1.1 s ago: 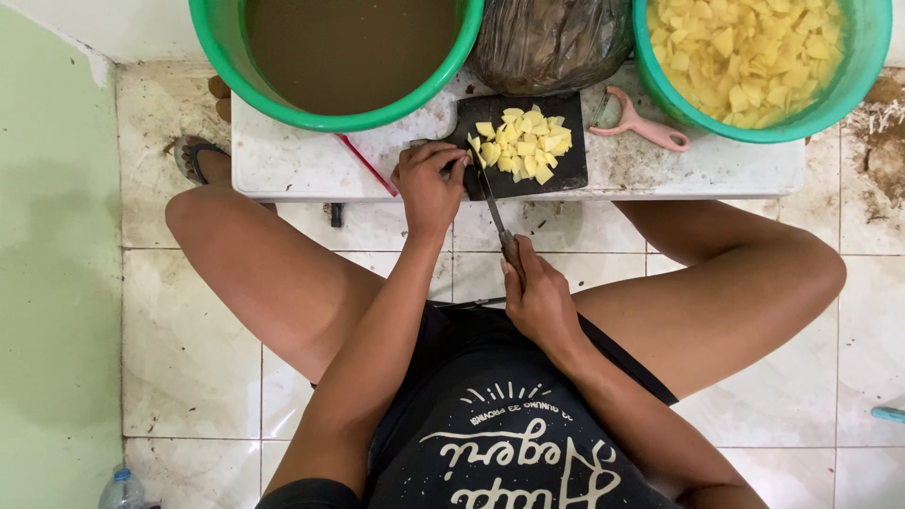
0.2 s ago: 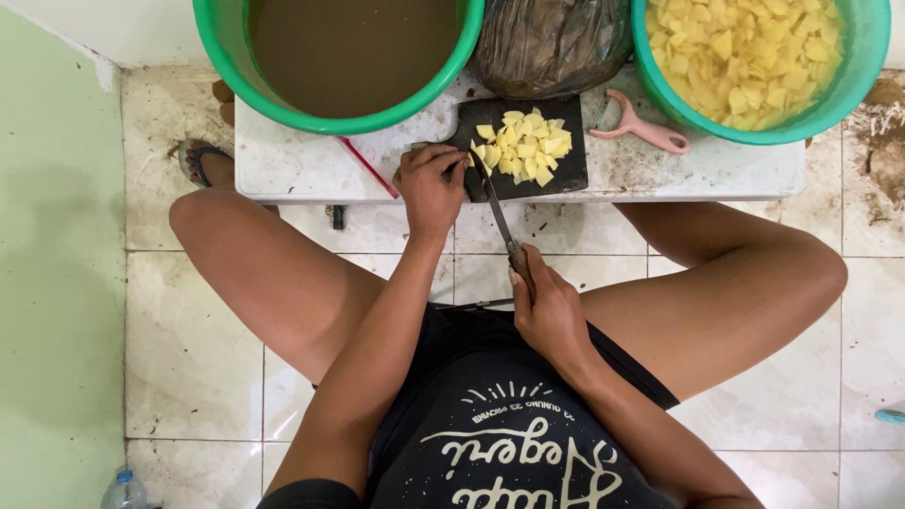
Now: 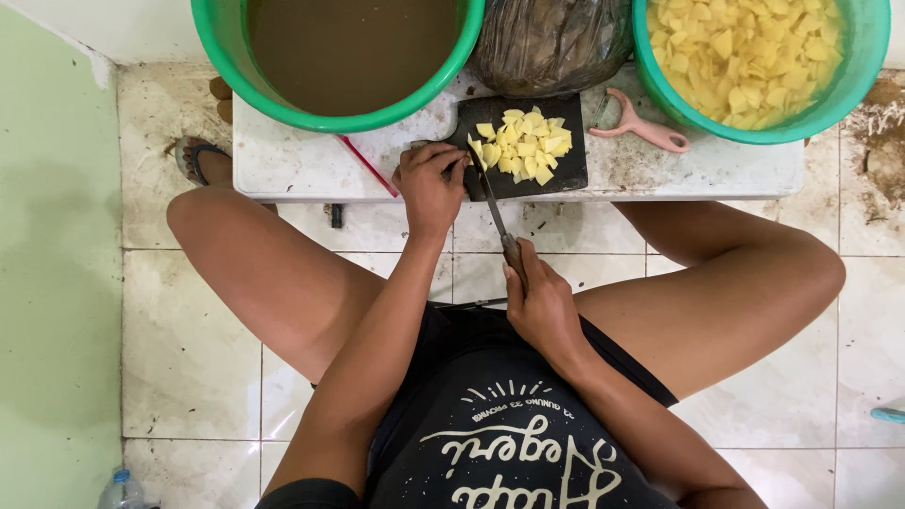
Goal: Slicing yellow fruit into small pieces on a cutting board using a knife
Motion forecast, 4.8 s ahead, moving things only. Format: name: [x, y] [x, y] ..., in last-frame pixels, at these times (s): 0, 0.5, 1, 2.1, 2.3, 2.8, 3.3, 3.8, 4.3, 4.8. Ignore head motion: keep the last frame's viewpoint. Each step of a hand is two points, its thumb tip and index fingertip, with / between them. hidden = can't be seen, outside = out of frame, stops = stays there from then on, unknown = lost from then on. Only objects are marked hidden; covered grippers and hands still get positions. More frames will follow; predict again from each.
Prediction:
right hand: [505, 268]/[517, 236] [517, 281]/[530, 250] [518, 276]/[528, 244] [514, 273]/[526, 241] [511, 272]/[523, 241] [506, 267]/[518, 238] [514, 273]/[527, 243] [507, 274]/[519, 241] [513, 280]/[525, 249] [509, 275]/[522, 241]

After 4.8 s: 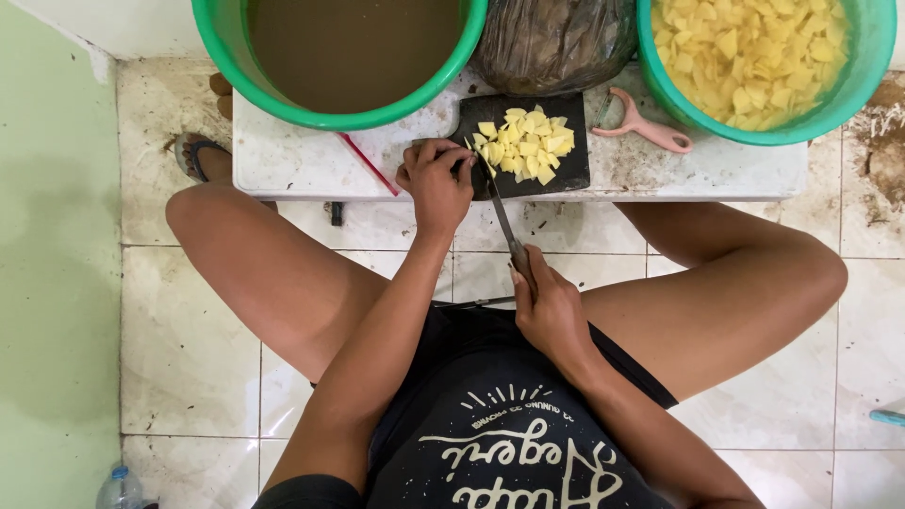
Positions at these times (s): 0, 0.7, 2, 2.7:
kitchen knife with dark handle: [506, 228] [507, 228] [518, 220] [587, 205]
left hand: [474, 156]/[473, 156] [470, 158]/[471, 156] [451, 173]/[453, 158] [539, 173]/[541, 155]
right hand: [513, 274]/[525, 240] [514, 272]/[526, 240] [525, 261]/[537, 233] [606, 248]/[610, 219]

